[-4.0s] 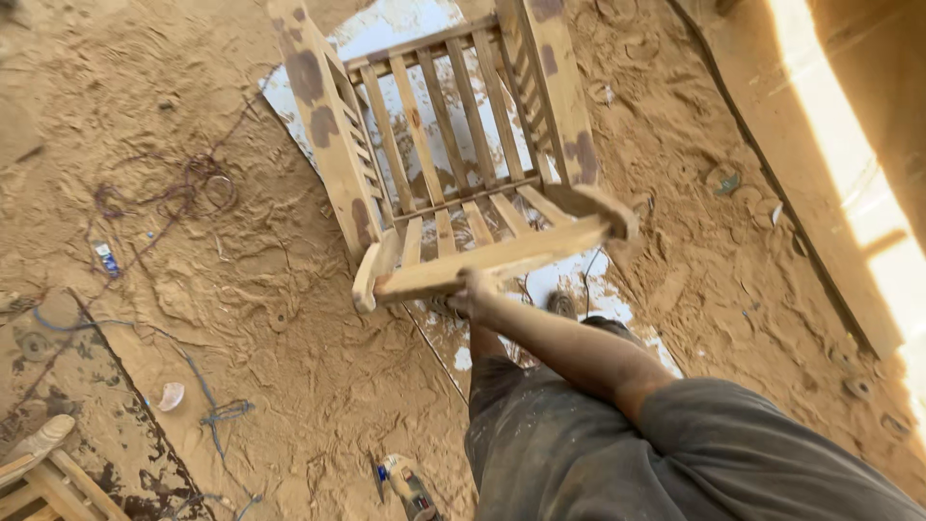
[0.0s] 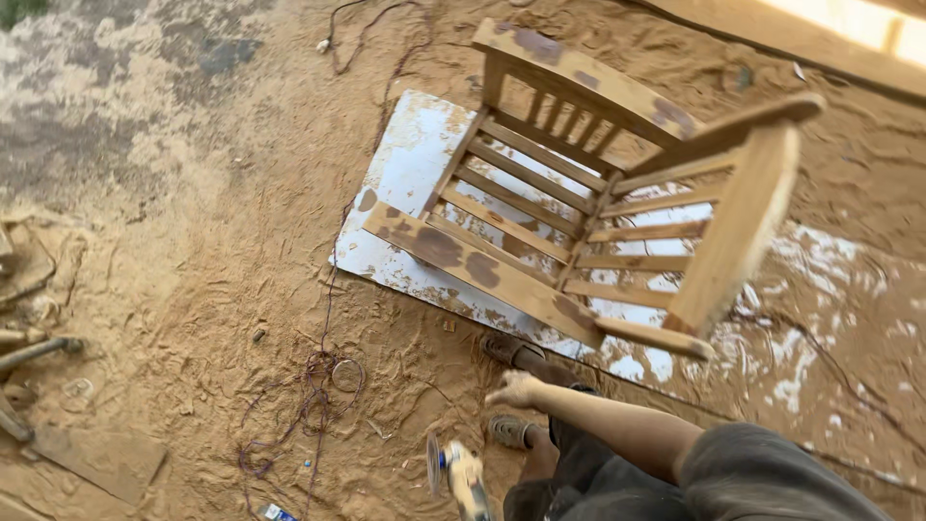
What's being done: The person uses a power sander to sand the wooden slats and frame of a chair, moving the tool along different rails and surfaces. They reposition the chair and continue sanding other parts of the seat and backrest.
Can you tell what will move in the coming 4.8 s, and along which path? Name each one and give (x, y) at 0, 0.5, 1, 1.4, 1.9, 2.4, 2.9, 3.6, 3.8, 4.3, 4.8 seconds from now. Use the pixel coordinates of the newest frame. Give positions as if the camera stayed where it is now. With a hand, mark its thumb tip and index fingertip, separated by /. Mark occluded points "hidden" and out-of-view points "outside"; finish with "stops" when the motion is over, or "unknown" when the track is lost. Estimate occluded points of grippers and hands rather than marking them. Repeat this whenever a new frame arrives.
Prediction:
power sander with blue disc: hidden (586, 452) outside outside outside outside outside (766, 287) (745, 299) (755, 317) (747, 315)
black power cord: hidden outside outside (823, 514) (743, 414) (696, 355) (664, 315) stops
right hand: (477, 406)/(499, 380) outside/(559, 471) outside outside outside outside outside (800, 312)/(775, 284) (774, 325)/(756, 295) (791, 342)/(767, 307) (781, 345)/(759, 307)

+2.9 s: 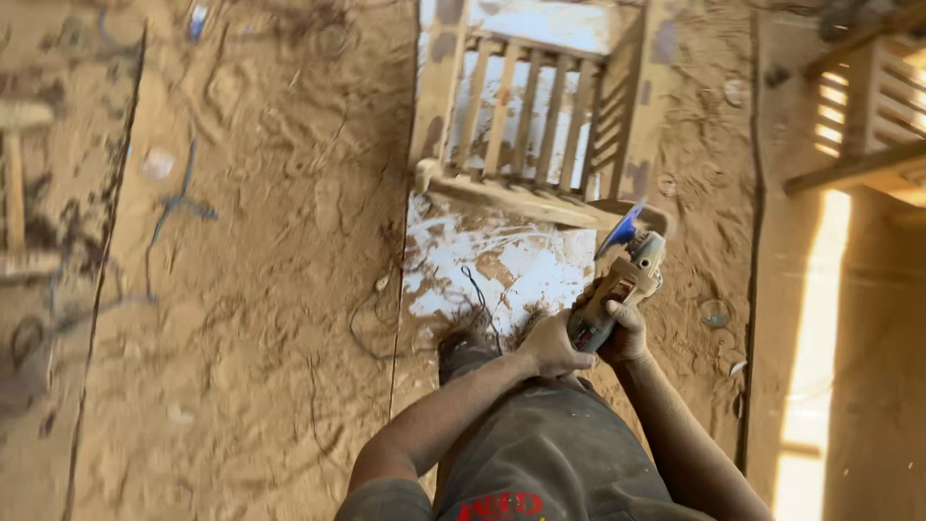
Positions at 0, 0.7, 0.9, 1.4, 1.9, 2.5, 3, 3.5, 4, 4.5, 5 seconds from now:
power sander with blue disc: (613, 289) (479, 216) (464, 199) (454, 222) (454, 217) (510, 246) (466, 228) (556, 266) (533, 255) (612, 244) (610, 271)
left hand: (592, 361)/(584, 321) (516, 270)/(491, 271) (495, 254)/(471, 252) (485, 280)/(463, 267) (478, 274)/(459, 264) (510, 309)/(491, 294) (492, 288)/(472, 276) (539, 323)/(523, 305) (536, 314)/(520, 294) (589, 301)/(571, 278) (583, 325)/(563, 293)
right hand: (610, 304)/(597, 284) (466, 243)/(487, 233) (449, 226)/(472, 219) (442, 254)/(467, 238) (437, 247)/(465, 232) (482, 269)/(505, 263) (452, 261)/(478, 249) (528, 285)/(544, 283) (512, 279)/(533, 270) (587, 259)/(592, 259) (587, 281)/(589, 277)

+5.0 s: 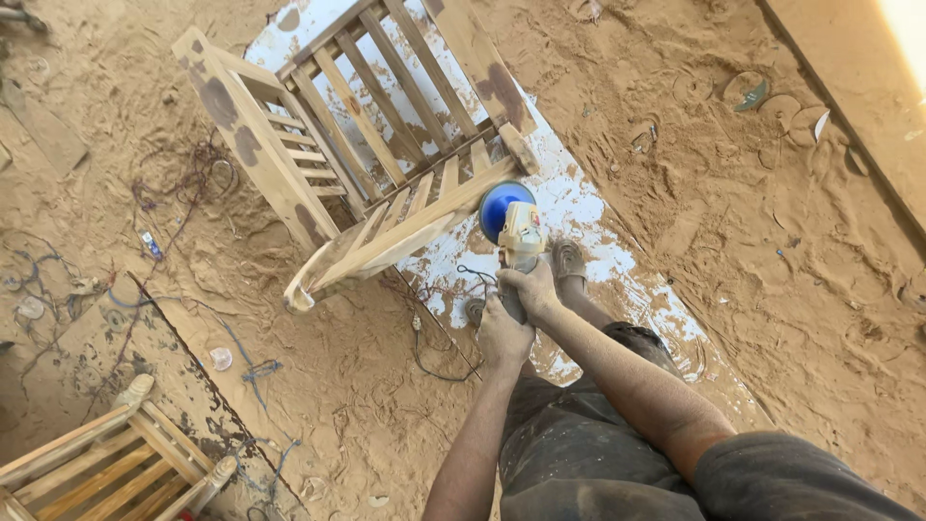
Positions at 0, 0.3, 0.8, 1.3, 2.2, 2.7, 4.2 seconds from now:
power sander with blue disc: (519, 239) (503, 207) (498, 248) (459, 272) (374, 314) (331, 287) (421, 260)
left hand: (530, 313)/(492, 295) (520, 289)/(487, 273) (513, 317)/(485, 301) (486, 337)/(460, 323) (417, 359)/(396, 345) (383, 334)/(382, 334) (487, 306)/(483, 309)
right hand: (499, 272)/(503, 261) (485, 249)/(494, 240) (480, 285)/(493, 272) (444, 314)/(458, 298) (369, 354)/(381, 323) (339, 316)/(362, 295) (420, 292)/(441, 281)

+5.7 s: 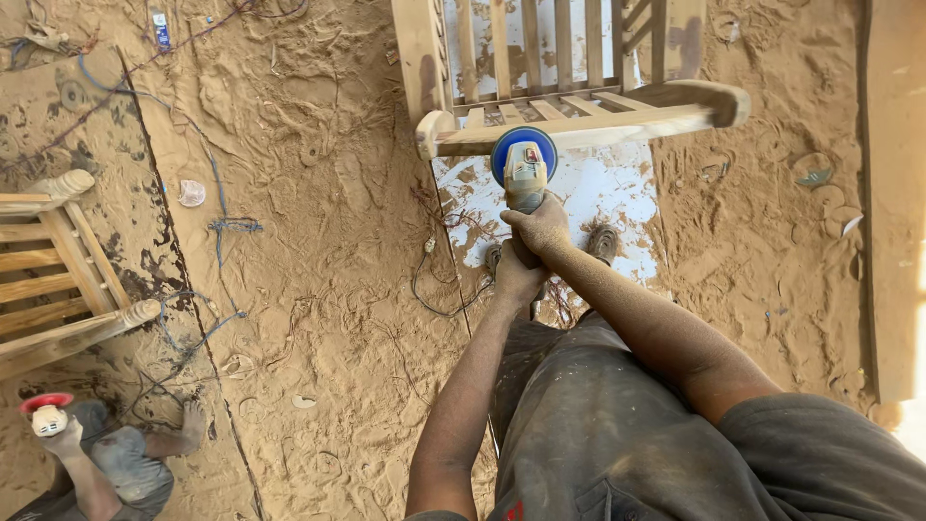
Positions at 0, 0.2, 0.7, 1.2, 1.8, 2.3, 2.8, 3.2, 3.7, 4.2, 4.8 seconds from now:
power sander with blue disc: (525, 177) (486, 181) (630, 179) (653, 215) (523, 171) (486, 149) (493, 145) (494, 141) (539, 137) (515, 141) (570, 132)
left hand: (558, 261)/(543, 250) (529, 254)/(510, 238) (635, 265)/(612, 244) (633, 296)/(615, 266) (451, 107)/(433, 110) (440, 100)/(424, 108) (441, 102)/(430, 113) (436, 100)/(423, 110) (442, 103)/(428, 117) (436, 106)/(429, 120) (425, 105)/(422, 115)
right hand: (504, 216)/(532, 203) (469, 220)/(499, 206) (605, 210)/(620, 199) (635, 240)/(639, 233) (514, 190)/(523, 170) (482, 169)/(487, 146) (494, 168)/(500, 147) (496, 164)/(500, 144) (533, 160)/(542, 142) (515, 162)/(521, 143) (564, 157)/(573, 136)

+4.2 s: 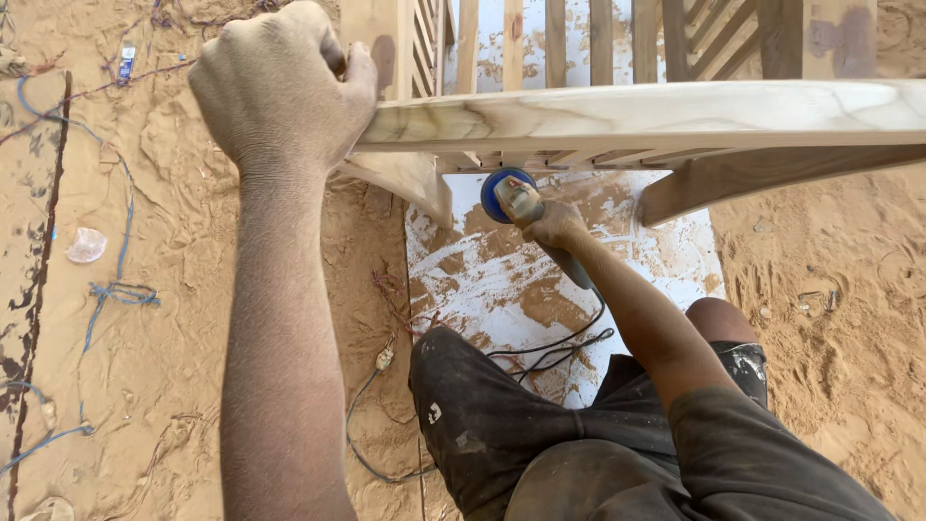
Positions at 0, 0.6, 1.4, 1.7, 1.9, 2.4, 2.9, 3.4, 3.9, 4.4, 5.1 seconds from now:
power sander with blue disc: (524, 208) (610, 207) (623, 210) (649, 214) (627, 212) (667, 211) (631, 214) (658, 256) (821, 332) outside hidden
black power cord: (557, 344) (557, 344) (557, 344) (557, 344) (557, 344) (557, 344) (557, 344) (557, 344) (557, 344) (692, 452) (611, 444)
left hand: (346, 39)/(327, 68) (327, 41)/(318, 64) (322, 54)/(306, 65) (300, 59)/(289, 73) (301, 56)/(288, 72) (301, 60)/(288, 70) (303, 61)/(284, 73) (314, 43)/(299, 63) (342, 76)/(323, 95) outside outside
right hand: (521, 239)/(532, 215) (601, 242)/(613, 216) (613, 245)/(623, 218) (631, 245)/(645, 227) (615, 245)/(628, 225) (647, 244)/(662, 228) (616, 247)/(631, 223) (631, 262)/(636, 251) (802, 322)/(784, 316) outside unknown

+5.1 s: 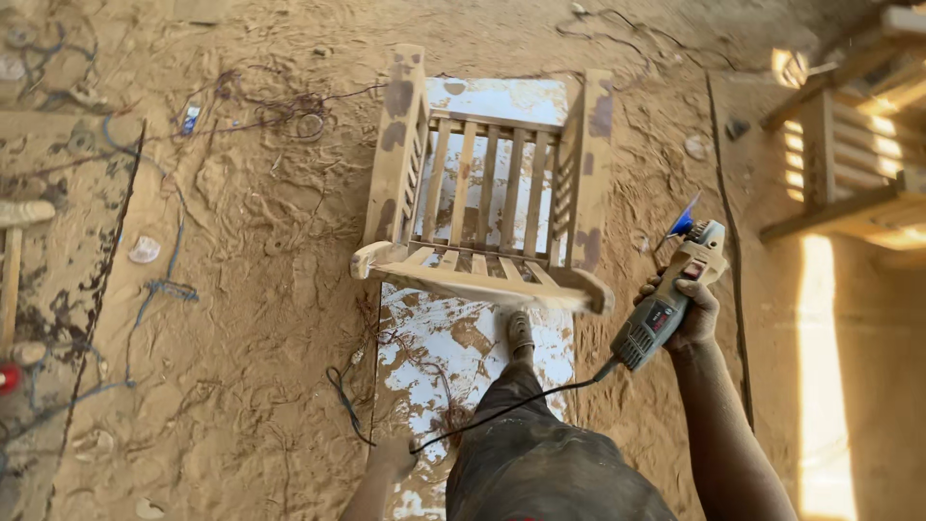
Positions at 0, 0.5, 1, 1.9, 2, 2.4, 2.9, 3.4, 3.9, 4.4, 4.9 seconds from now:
power sander with blue disc: (677, 289) (642, 158) (649, 178) (641, 286) (637, 307) (648, 282) (657, 285) (672, 270) (649, 226) (626, 247) (652, 249)
black power cord: (485, 418) (562, 440) (672, 369) (691, 426) (708, 439) (682, 431) (661, 434) (641, 417) (689, 294) (667, 255) (708, 390)
left hand: (419, 452)/(414, 447) (528, 511)/(528, 514) (794, 434)/(794, 434) (755, 475)/(756, 471) (759, 471)/(760, 470) (760, 477)/(758, 472) (753, 481)/(757, 480) (728, 462)/(726, 461) (744, 396)/(733, 395) (780, 337)/(767, 345) (785, 396)/(784, 406)
right hand: (682, 284)/(666, 270) (645, 163)/(626, 161) (644, 176)/(627, 186) (671, 299)/(658, 279) (673, 308)/(655, 291) (673, 304)/(658, 285) (671, 308)/(652, 294) (685, 290)/(663, 284) (664, 240)/(645, 239) (649, 259)/(618, 265) (669, 264)/(646, 264)

